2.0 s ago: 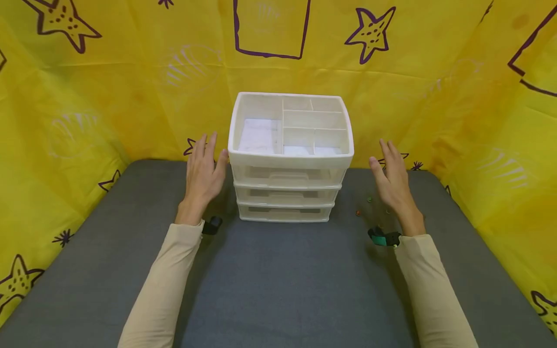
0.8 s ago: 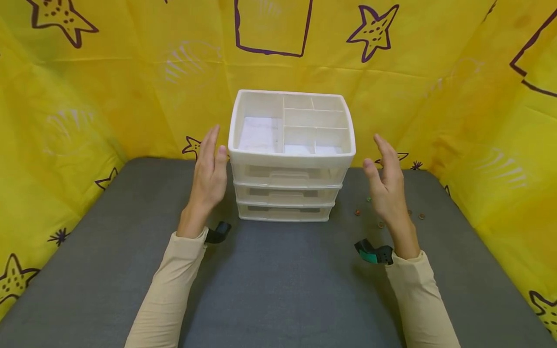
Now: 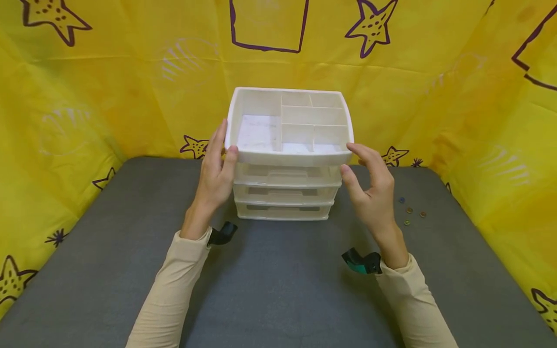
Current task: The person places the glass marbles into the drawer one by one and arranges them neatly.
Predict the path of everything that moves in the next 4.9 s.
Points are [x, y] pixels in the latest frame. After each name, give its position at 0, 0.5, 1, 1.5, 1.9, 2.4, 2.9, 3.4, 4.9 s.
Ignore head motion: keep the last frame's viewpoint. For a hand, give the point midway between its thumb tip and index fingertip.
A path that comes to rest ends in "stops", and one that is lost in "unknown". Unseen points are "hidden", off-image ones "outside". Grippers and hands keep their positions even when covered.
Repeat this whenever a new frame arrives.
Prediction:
clear plastic drawer: [287, 175] [287, 175] [287, 175] [287, 175] [287, 175] [288, 175] [289, 177] [290, 180] [289, 189]
right hand: [345, 154] [317, 169] [305, 177] [289, 187] [284, 190] [284, 185] [285, 186] [287, 188] [288, 204]

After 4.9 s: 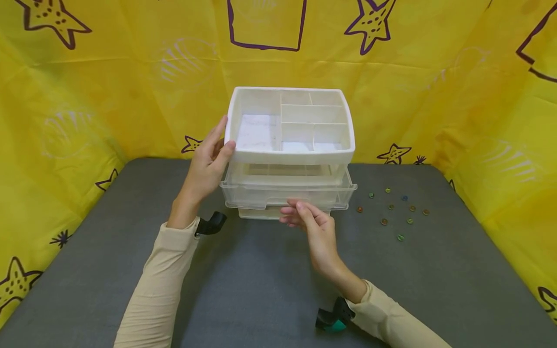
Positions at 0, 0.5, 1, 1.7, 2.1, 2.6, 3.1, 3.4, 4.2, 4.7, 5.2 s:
clear plastic drawer: [289, 189] [290, 193] [290, 194] stops
right hand: [288, 203] [290, 213] [291, 217] [290, 220] [290, 221] [290, 225] [292, 223] [291, 221] [283, 236] [300, 230] [325, 215]

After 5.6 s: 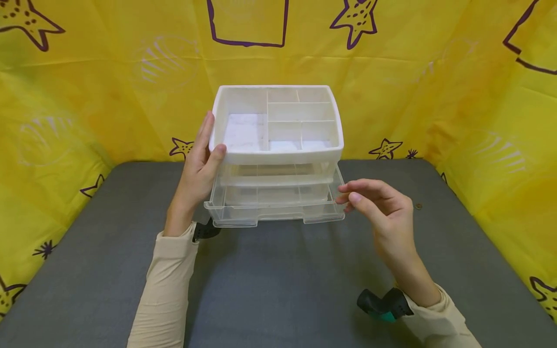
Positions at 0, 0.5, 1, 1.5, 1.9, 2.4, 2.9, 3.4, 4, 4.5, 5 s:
red glass marble: [351, 206] [351, 206] [351, 206] [351, 206] [351, 206] [351, 205] [351, 205] [351, 206] [351, 203] [353, 198] [357, 187]
right hand: [347, 192] [362, 174] [358, 175] [352, 182] [351, 191] [348, 200] [346, 209] [348, 212] [348, 208] [350, 200] [357, 190]

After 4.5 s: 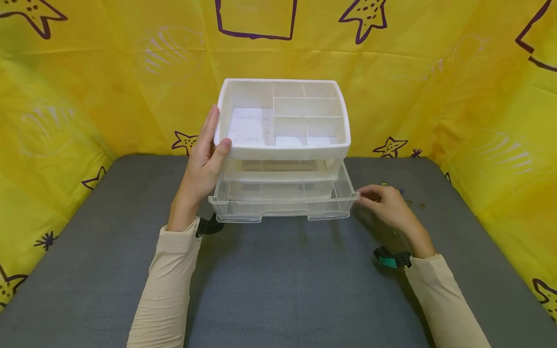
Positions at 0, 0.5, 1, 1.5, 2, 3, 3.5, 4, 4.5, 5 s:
red glass marble: [359, 196] [365, 185] [365, 180] [363, 175] [347, 171] [306, 175] [301, 185] [298, 191] [284, 195] [270, 199]
right hand: [354, 198] [362, 188] [362, 183] [362, 178] [345, 175] [303, 179] [297, 192] [294, 196] stops

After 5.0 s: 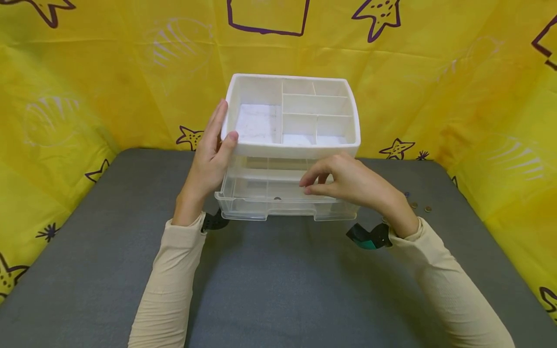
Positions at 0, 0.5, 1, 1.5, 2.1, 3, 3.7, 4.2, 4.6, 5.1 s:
right hand: [300, 193] [310, 180] [338, 179] [359, 186] [371, 196] [379, 205] [379, 214] [379, 218] [381, 222] [381, 226]

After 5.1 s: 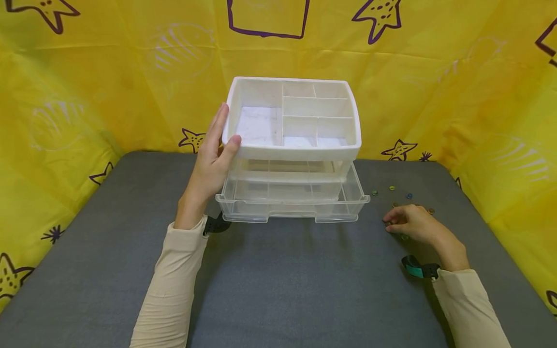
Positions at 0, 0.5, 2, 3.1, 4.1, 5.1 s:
amber glass marble: [387, 223] [385, 222] [375, 188] [357, 168] [314, 183] [304, 195]
right hand: [383, 228] [381, 224] [371, 191] [352, 174] [310, 189] [300, 199]

